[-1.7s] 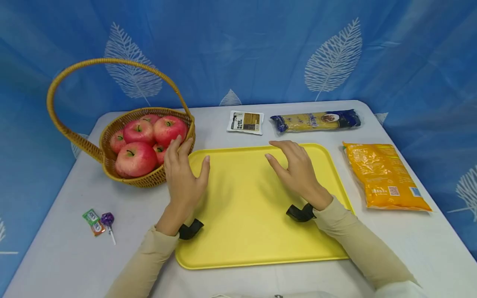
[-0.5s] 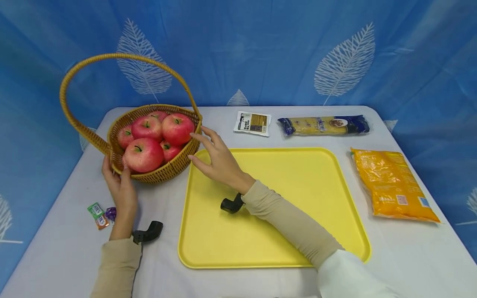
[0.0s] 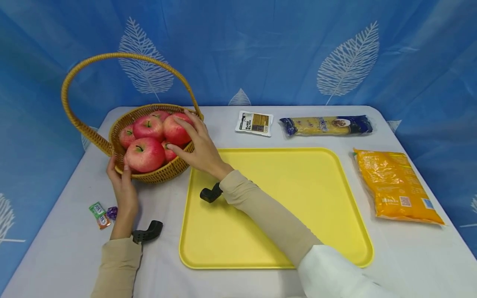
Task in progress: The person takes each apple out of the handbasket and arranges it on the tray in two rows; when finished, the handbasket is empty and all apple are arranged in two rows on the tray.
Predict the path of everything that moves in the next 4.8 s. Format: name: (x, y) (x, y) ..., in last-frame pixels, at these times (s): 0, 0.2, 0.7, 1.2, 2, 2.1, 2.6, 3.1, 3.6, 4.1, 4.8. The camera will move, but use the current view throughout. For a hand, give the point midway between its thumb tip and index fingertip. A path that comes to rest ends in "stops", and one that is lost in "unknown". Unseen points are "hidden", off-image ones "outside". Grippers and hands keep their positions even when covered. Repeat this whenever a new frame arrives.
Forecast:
red apple: (177, 129) (177, 129) (177, 129) (177, 129) (175, 135) (176, 136) (185, 149) (207, 155) (205, 158) stops
right hand: (172, 133) (166, 129) (165, 122) (166, 124) (163, 138) (164, 140) (174, 154) (199, 160) (198, 163) (196, 162) (194, 158)

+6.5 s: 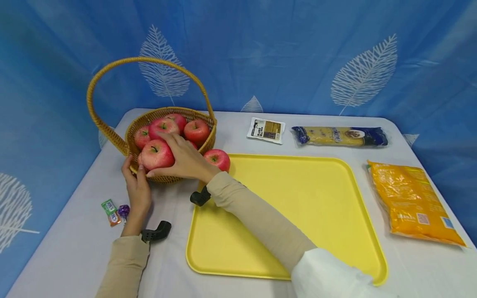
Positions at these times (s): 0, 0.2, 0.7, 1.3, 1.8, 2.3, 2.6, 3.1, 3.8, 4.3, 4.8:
red apple: (158, 156) (158, 155) (160, 155) (163, 155) (170, 152) (173, 152) (180, 151) (201, 143) (252, 151) (262, 168) (257, 168)
right hand: (153, 153) (153, 153) (150, 159) (155, 159) (161, 155) (166, 155) (174, 153) (196, 145) (247, 151) (257, 170) (253, 170)

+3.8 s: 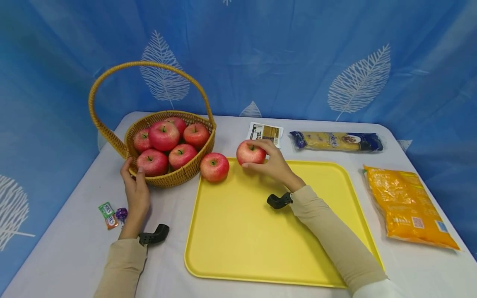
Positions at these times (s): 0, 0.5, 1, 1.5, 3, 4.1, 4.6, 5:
red apple: (251, 154) (260, 171) (256, 171) stops
right hand: (246, 154) (256, 173) (251, 173) (253, 172) (186, 168) (164, 142) (166, 128) (164, 127)

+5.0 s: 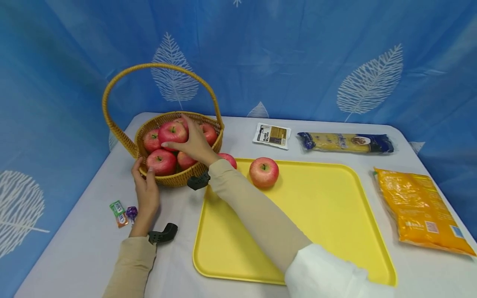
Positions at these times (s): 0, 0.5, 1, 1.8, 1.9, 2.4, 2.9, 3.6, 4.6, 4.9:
red apple: (173, 135) (172, 135) (172, 135) (172, 138) (172, 138) (173, 138) (178, 142) (204, 138) (292, 154) (306, 172)
right hand: (174, 127) (169, 131) (167, 132) (163, 138) (163, 137) (166, 137) (172, 141) (204, 135) (293, 154) (307, 171)

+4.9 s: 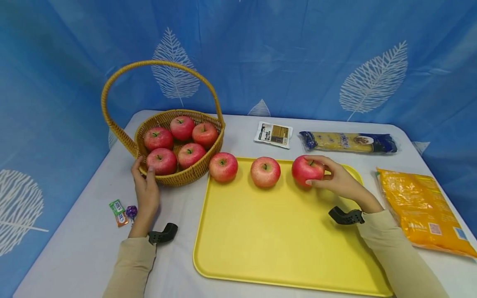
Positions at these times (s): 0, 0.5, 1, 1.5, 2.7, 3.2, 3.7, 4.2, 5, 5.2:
right hand: (308, 170) (307, 175) (310, 176) (319, 170) (238, 172) (204, 161) (192, 143) (184, 145) (183, 151) (181, 152)

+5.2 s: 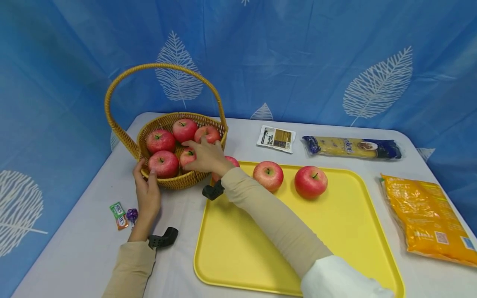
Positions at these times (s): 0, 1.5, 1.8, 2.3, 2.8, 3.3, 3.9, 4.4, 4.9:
red apple: (192, 158) (191, 152) (192, 150) (205, 145) (241, 137) (299, 141) (359, 171) (360, 187) (359, 187)
right hand: (183, 155) (184, 148) (183, 147) (199, 144) (236, 135) (296, 137) (357, 166) (360, 182) (365, 181)

